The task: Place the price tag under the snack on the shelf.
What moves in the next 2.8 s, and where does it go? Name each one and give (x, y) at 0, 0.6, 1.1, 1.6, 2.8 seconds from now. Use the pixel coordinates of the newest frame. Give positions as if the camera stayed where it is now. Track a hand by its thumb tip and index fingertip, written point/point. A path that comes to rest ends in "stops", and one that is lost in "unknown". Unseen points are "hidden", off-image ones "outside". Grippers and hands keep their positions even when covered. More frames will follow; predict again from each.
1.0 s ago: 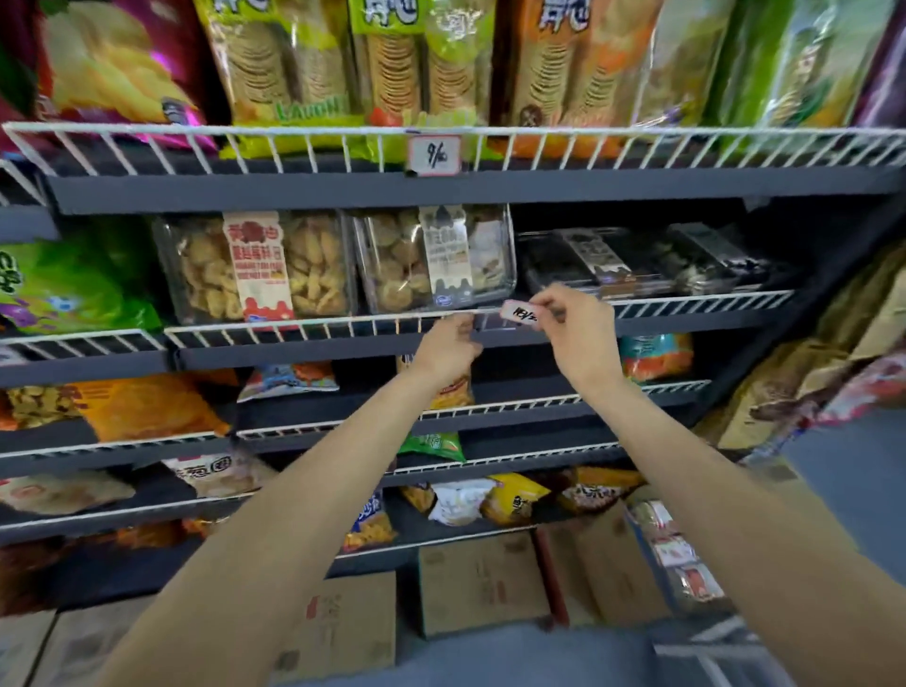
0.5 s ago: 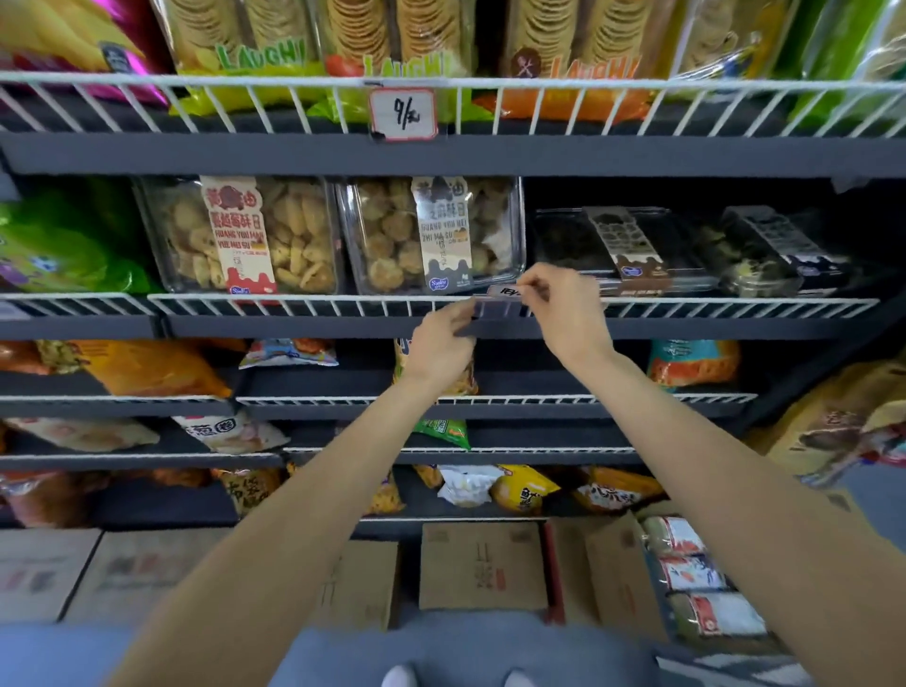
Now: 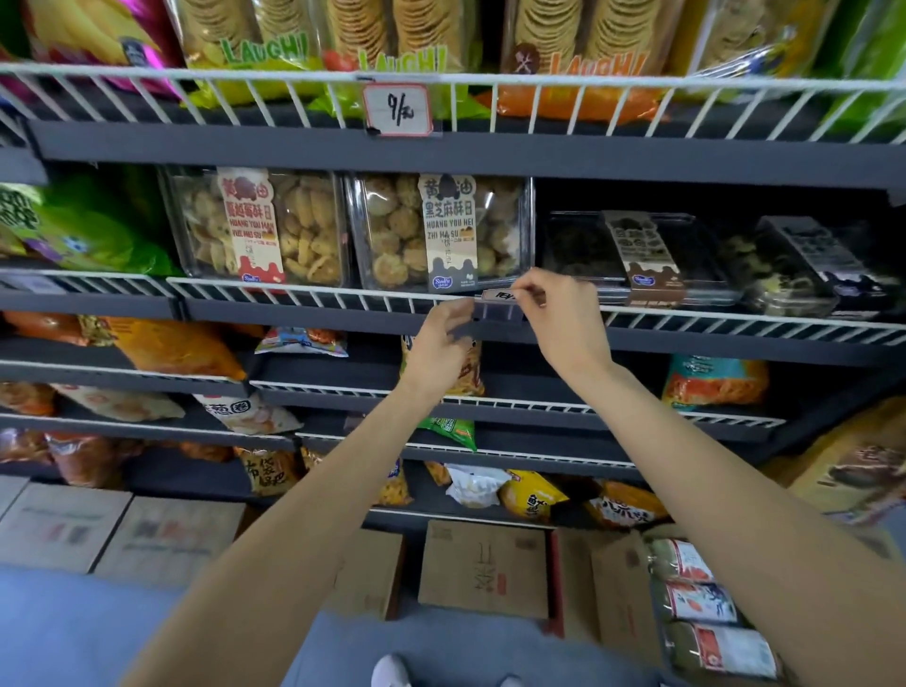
small white handwritten price tag: (501, 295) (512, 297) (499, 300) (494, 311) (498, 313)
left hand: (460, 344)/(469, 307) (477, 349)/(469, 304) stops
right hand: (520, 289)/(511, 289) (528, 289)/(524, 289) (517, 293)/(508, 290) (512, 310)/(512, 306) (523, 343)/(525, 321)

